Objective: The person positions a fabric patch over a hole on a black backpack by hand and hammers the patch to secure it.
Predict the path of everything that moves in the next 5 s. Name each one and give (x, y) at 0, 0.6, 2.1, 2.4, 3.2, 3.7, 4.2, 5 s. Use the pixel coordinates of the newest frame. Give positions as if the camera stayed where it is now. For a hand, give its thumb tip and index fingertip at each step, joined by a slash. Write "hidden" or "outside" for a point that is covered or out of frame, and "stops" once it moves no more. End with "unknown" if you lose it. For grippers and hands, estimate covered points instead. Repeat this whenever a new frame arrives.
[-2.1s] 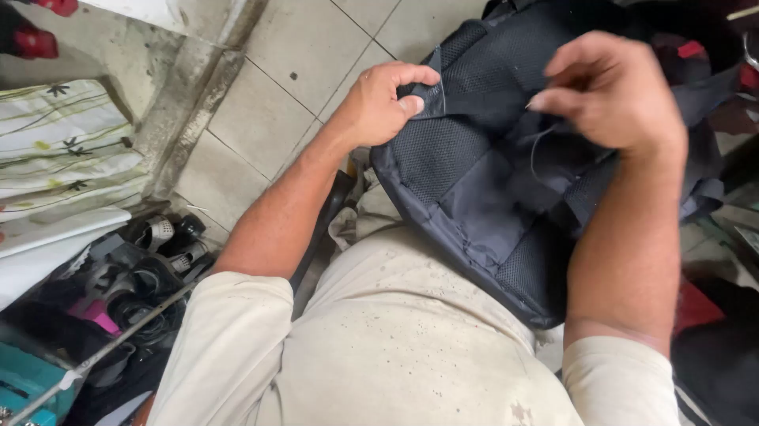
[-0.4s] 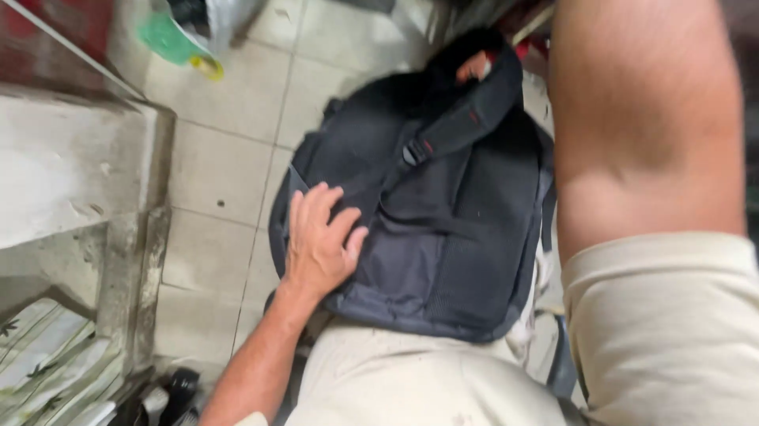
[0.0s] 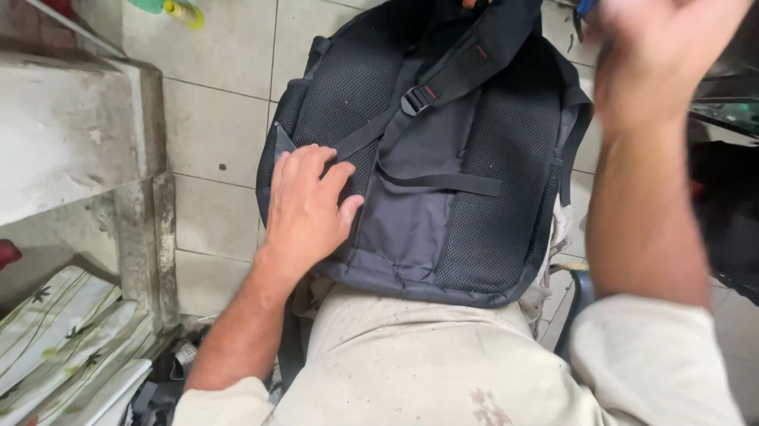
black backpack: (427, 154) (439, 159) (424, 147) (437, 135) (414, 192) (400, 130) (379, 159) (384, 262)
dark triangular fabric patch: hidden (502, 190) (481, 185) (471, 202) (461, 245) (459, 240) (690, 236) (573, 205)
left hand: (356, 202)/(347, 174) (419, 92)/(435, 30) (503, 22)/outside (496, 28)/(509, 3) (404, 145)/(394, 95) (477, 150)/(460, 129) (490, 163)/(474, 103) (491, 283)/(480, 224)
right hand: (595, 7)/(642, 6) (486, 230)/(490, 226) (481, 228)/(483, 223) (468, 245)/(473, 240) (460, 257)/(461, 255) (463, 260)/(467, 257) (676, 303)/(679, 282) (535, 228)/(557, 213)

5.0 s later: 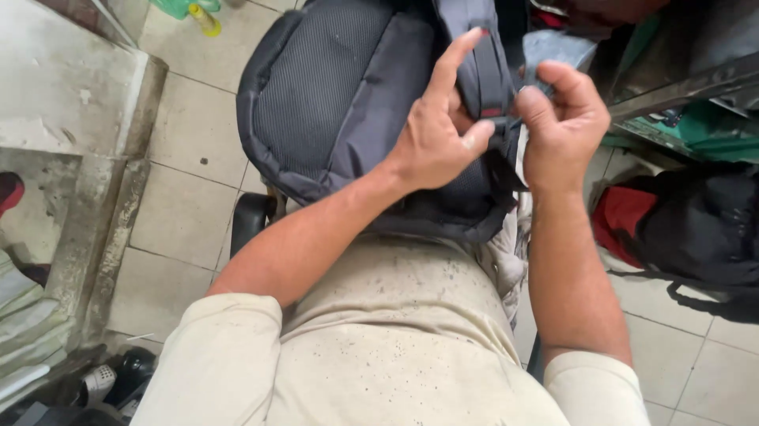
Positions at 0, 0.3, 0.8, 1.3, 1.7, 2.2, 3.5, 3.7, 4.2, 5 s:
black backpack: (379, 101) (367, 115) (374, 130) (387, 121) (386, 126) stops
dark triangular fabric patch: (555, 54) (531, 111) (576, 149) (603, 66) (573, 149) (535, 205) (524, 210) (525, 217) (514, 185) (532, 192)
left hand: (483, 129)/(476, 33) (483, 74)/(469, 34) (500, 142)/(482, 36) (497, 176)/(520, 146) (505, 162)/(516, 125) (496, 171)/(510, 153) (507, 213)/(506, 139) (505, 206)/(502, 134) (497, 179)/(480, 117) (487, 169)/(490, 130)
right hand: (522, 92)/(541, 70) (502, 167)/(528, 118) (524, 189)/(564, 159) (541, 120)/(564, 72) (558, 186)/(583, 166) (542, 227)/(533, 219) (531, 221)/(523, 188) (520, 225)/(517, 190) (526, 199)/(536, 173) (539, 186)/(541, 180)

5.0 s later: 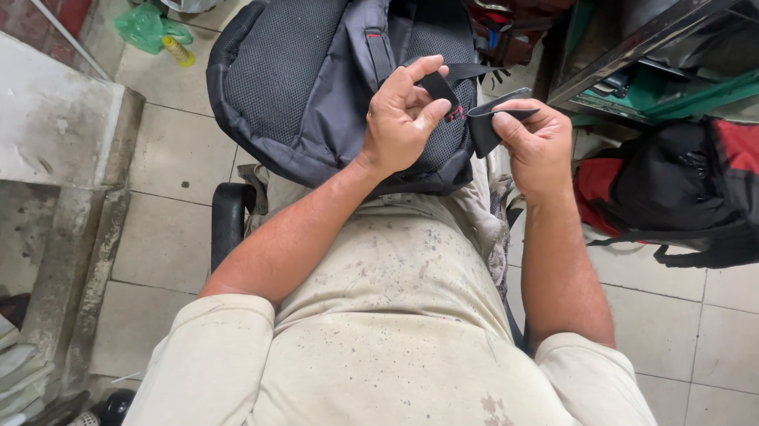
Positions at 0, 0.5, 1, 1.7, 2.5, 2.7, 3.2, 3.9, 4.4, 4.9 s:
black backpack: (344, 77) (345, 81) (342, 87) stops
dark triangular fabric patch: (490, 123) (478, 141) (474, 143) (475, 140) (469, 143) (465, 147) (467, 143) (474, 145) stops
left hand: (444, 105)/(438, 62) (452, 113)/(450, 91) (460, 119)/(453, 101) (455, 120)/(452, 107) (454, 120)/(456, 115) (451, 115)/(451, 109) (452, 122)/(453, 114) (461, 137)/(456, 114) (458, 135)/(453, 117) (455, 135)/(454, 114)
right hand: (494, 116)/(496, 110) (473, 137)/(483, 124) (472, 142)/(483, 132) (474, 131)/(483, 120) (476, 131)/(483, 124) (469, 140)/(479, 134) (470, 133)/(480, 127) (472, 128)/(479, 125) (477, 124)/(483, 118) (486, 123)/(502, 113)

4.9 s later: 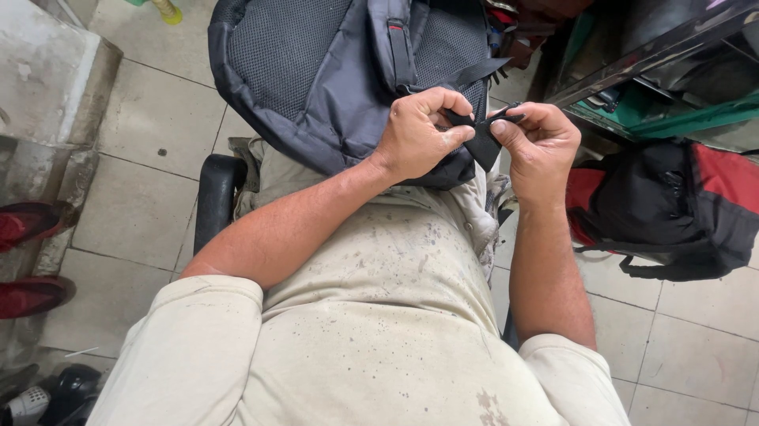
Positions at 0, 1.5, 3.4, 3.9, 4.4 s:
black backpack: (352, 69) (352, 71) hidden hidden (326, 57)
right hand: (499, 122)/(515, 113) (479, 131)/(501, 106) unknown

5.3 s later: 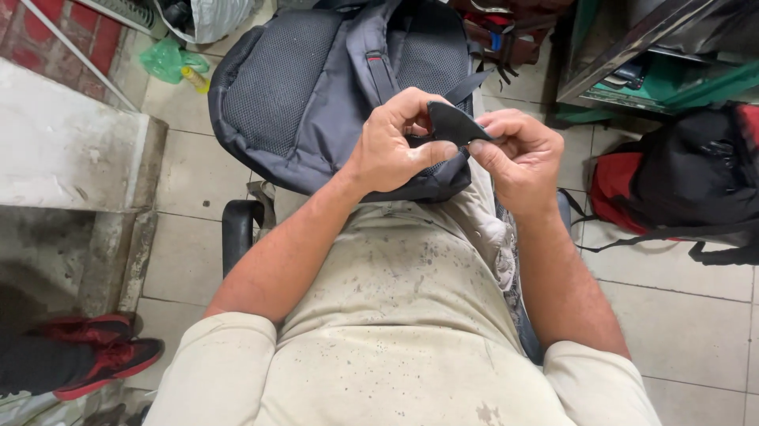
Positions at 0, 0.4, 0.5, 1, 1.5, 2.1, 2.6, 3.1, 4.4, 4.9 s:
black backpack: (342, 95) (337, 94) (336, 93) (331, 102) (328, 113) (325, 116) stops
dark triangular fabric patch: (454, 124) (454, 133) (455, 142) (457, 152) (444, 165) (444, 175) (448, 162) (444, 163) (448, 174) (446, 178)
left hand: (455, 144)/(448, 115) (454, 141)/(449, 124) (453, 138)/(449, 132) (408, 157)/(434, 116) (429, 162)/(444, 137) (445, 156)/(443, 149) (444, 135)/(435, 137) (433, 151)/(439, 135) (429, 168)/(431, 151) (431, 172)/(440, 160)
right hand: (472, 141)/(489, 133) (471, 144)/(492, 130) (470, 154)/(493, 127) (477, 145)/(492, 144) (463, 165)/(463, 155) (460, 160)/(466, 147) (446, 177)/(463, 149) (433, 178)/(449, 154) (447, 167)/(471, 119) (443, 165)/(474, 137)

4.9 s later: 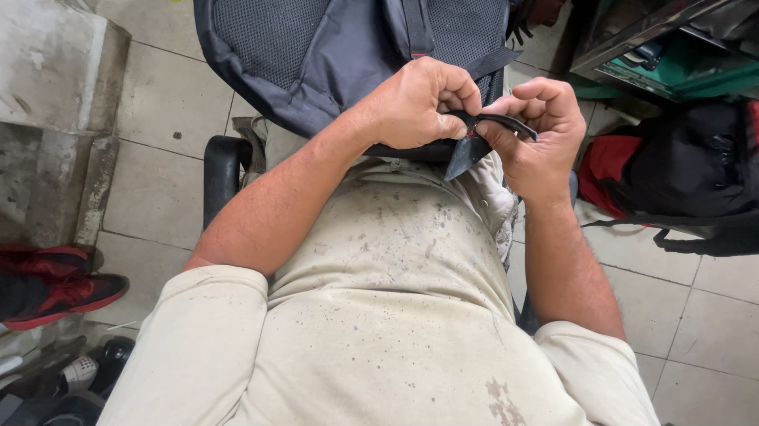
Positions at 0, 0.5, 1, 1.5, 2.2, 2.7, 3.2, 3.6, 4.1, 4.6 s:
dark triangular fabric patch: (477, 140) (476, 147) (464, 147) (462, 147) (484, 131) (479, 138) (478, 143) (483, 142) (480, 143) (489, 145)
left hand: (459, 130)/(473, 118) (465, 133)/(469, 104) (461, 126)/(466, 101) (458, 132)/(468, 111) (477, 119)/(473, 103) (471, 127)/(473, 105) (470, 132)/(469, 107) (477, 133)/(470, 101) (473, 131)/(469, 100) (480, 134)/(470, 105)
right hand: (476, 124)/(519, 96) (499, 133)/(488, 133) (480, 139)/(470, 137) (479, 142)/(465, 143) (535, 122)/(535, 97) (494, 120)/(492, 114) (485, 122)/(486, 115) (488, 124)/(485, 108) (496, 133)/(486, 110) (506, 138)/(491, 117)

